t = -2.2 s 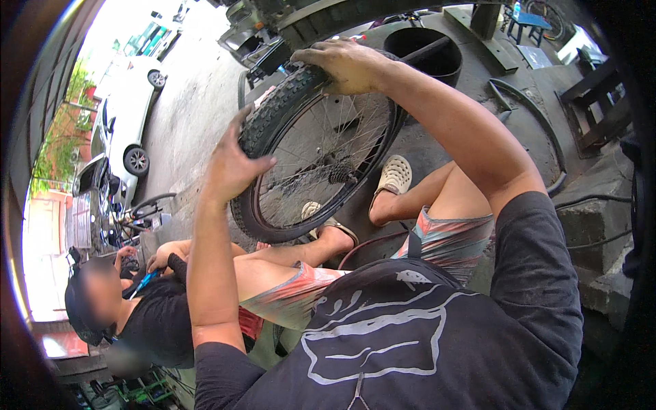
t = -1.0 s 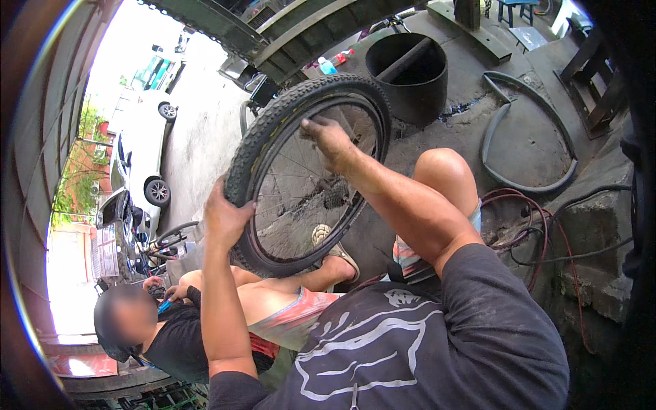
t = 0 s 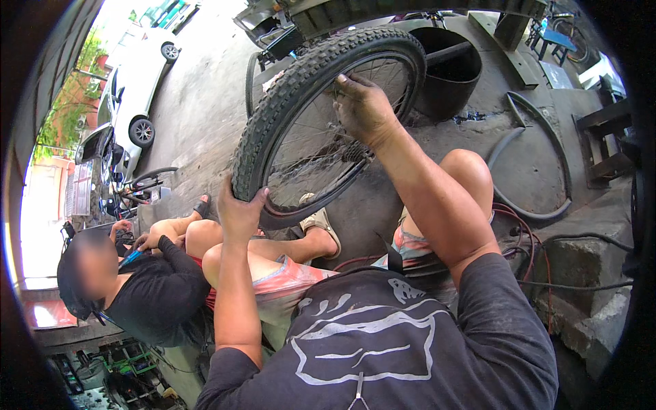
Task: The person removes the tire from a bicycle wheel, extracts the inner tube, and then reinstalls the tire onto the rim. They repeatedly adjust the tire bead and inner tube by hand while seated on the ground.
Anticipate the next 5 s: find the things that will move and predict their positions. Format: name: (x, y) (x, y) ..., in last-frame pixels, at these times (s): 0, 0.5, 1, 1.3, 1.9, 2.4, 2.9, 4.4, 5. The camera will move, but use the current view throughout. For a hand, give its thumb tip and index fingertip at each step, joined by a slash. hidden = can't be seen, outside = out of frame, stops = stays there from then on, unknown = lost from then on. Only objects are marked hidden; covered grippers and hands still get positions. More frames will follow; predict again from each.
bicycle wheel with knobby black tire: (328, 128) (327, 128) (328, 129) (324, 129) (335, 125) (326, 122) (342, 107) (344, 151) (348, 142)
left hand: (265, 190)/(242, 174) (260, 191)/(244, 179) (260, 193)/(247, 186) (263, 189)/(232, 147) (266, 147)/(244, 111) (255, 153)/(236, 105) (264, 203)/(246, 184) (275, 193)/(258, 169) (278, 182)/(261, 157)
right hand: (337, 76)/(323, 71) (332, 80)/(320, 76) (327, 85)/(316, 80) (325, 87)/(310, 84) (299, 102)/(294, 99) (304, 88)/(291, 89) (377, 44)/(355, 42) (432, 80)/(408, 95) (483, 72)/(471, 71)

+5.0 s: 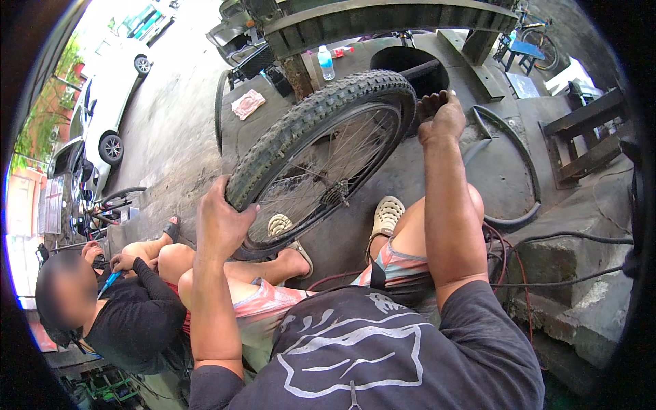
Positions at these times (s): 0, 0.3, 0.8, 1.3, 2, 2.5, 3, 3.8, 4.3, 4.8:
bicycle wheel with knobby black tire: (321, 164) (319, 162) (317, 162) (316, 163) (318, 159) (315, 163) (309, 160) (310, 164) (304, 156) (302, 152)
left hand: (253, 206)/(235, 181) (249, 202)/(230, 178) (249, 203)/(227, 178) (248, 205)/(228, 180) (256, 188)/(231, 172) (253, 198)/(226, 173) (244, 192)/(222, 164) (243, 206)/(220, 180) (233, 189)/(216, 170) (209, 165)/(196, 155)
right hand: (451, 91)/(441, 90) (443, 89)/(434, 90) (436, 87)/(429, 88) (421, 83)/(413, 85) (323, 135)/(312, 148) (325, 138)/(321, 143) (315, 132)/(313, 143) (318, 134)/(317, 146) (305, 146)/(303, 135) (285, 156)/(294, 124)

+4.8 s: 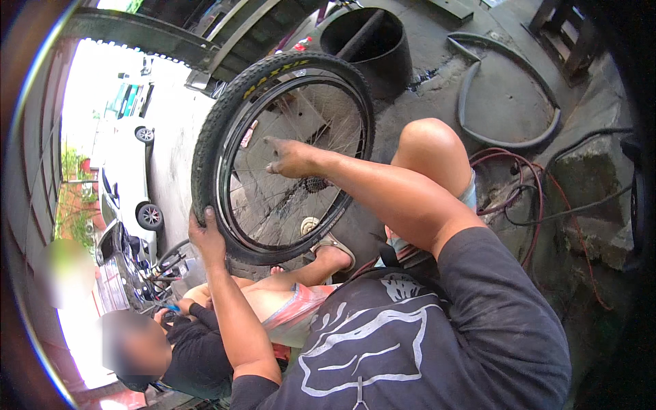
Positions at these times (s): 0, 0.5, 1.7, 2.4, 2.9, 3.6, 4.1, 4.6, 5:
bicycle wheel with knobby black tire: (285, 159) (283, 157) (279, 166) (282, 153) (285, 169) (285, 180) (291, 179) (284, 173) (278, 172)
left hand: (209, 206)/(199, 201) (207, 204)/(196, 201) (225, 208)/(199, 201) (218, 206)/(196, 202) (225, 198)/(201, 192) (223, 189)/(200, 180) (227, 174)/(200, 166) (221, 209)/(192, 192) (253, 326)/(249, 324)
right hand: (269, 170)/(268, 137) (272, 183)/(270, 143) (277, 149)/(274, 129) (269, 183)/(261, 147) (274, 167)/(264, 149) (274, 153)/(264, 137) (282, 145)/(271, 134) (275, 148)/(268, 135) (271, 150)/(266, 141)

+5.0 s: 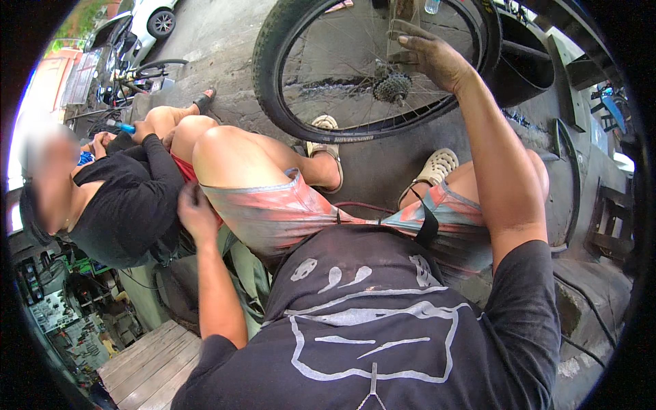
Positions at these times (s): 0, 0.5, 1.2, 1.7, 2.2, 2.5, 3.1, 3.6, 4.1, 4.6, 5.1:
bicycle wheel with knobby black tire: (374, 59) (376, 59) (371, 63) (378, 51) (377, 54) (391, 54) (387, 53) (384, 58) (388, 59) (390, 62) (415, 76)
flat black inner tube: hidden hidden (193, 227) (72, 217) hidden (520, 8) (367, 172) (395, 137) (390, 84) (398, 102) (372, 133)
left hand: (204, 189)/(199, 182) (241, 248)/(227, 239) (180, 238)/(174, 233) unknown
right hand: (397, 38)/(389, 26) (398, 40)/(392, 28) (391, 42)/(386, 29) (393, 43)/(388, 32) (383, 48)/(379, 33) (384, 47)/(381, 32) (390, 48)/(386, 35) (390, 56)/(387, 43) (391, 49)/(388, 43) (390, 62)/(389, 58) (508, 47)/(523, 12)

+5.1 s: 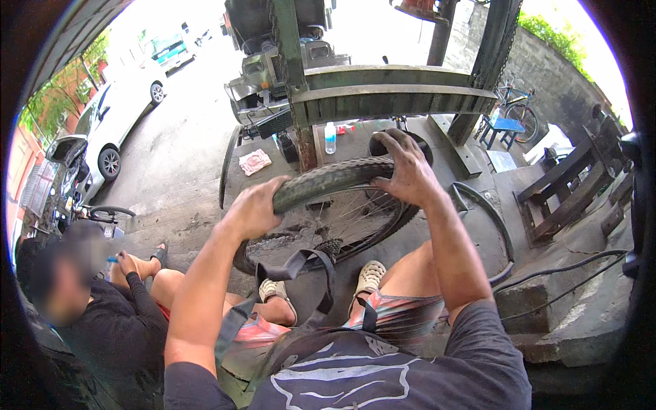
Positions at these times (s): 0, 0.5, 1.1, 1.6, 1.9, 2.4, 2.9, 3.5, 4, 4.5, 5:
bicycle wheel with knobby black tire: (328, 217) (350, 191) (349, 187) stops
flat black inner tube: (308, 261) (308, 261) (308, 261) (308, 261) (277, 292) (236, 245) (177, 156) (287, 174) (252, 138) (252, 159) (243, 215)
left hand: (280, 211)/(288, 175) (310, 141)/(317, 116) (312, 132)/(318, 111) (279, 283)/(275, 269) (264, 276)/(260, 268) unknown
right hand: (379, 173)/(383, 141) (394, 149)/(397, 128) (388, 138)/(395, 119) (383, 170)/(385, 152) (317, 333)/(291, 321) (337, 284)/(338, 260) (287, 224)/(290, 212) (322, 209)/(309, 173) (412, 187)/(370, 177) (391, 190)/(387, 172) (290, 230)/(292, 218)

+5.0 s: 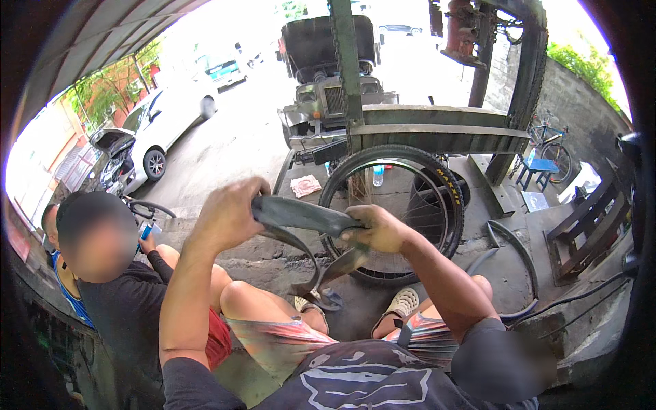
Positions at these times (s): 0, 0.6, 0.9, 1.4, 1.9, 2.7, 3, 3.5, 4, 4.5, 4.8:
bicycle wheel with knobby black tire: (391, 215) (391, 215) (391, 215) (389, 213) (394, 224) (410, 261) (377, 249) (366, 247) (369, 249) (375, 258) (373, 255)
flat black inner tube: (308, 220) (346, 294) (341, 290) (354, 301) (355, 303) (355, 299) (372, 313) (374, 283) (377, 292) (362, 295) (322, 295)
left hand: (262, 218)/(262, 195) (352, 286)/(356, 272) (354, 200)/(352, 175) (339, 178)/(340, 170) (328, 209)/(327, 194) (362, 254)/(372, 228) (319, 243)/(319, 218) (306, 243)/(300, 220) (308, 240)/(312, 209) (324, 247)/(341, 210) (332, 237)/(339, 211)
right hand: (343, 240)/(345, 231) (377, 290)/(368, 284) (361, 295)/(359, 292) (371, 308)/(372, 308) (382, 306)/(378, 305) (382, 313)/(373, 298) (404, 319)/(397, 304) (410, 271)/(403, 255) (410, 284)/(401, 269) (387, 291)/(374, 283) (346, 295)/(340, 289)

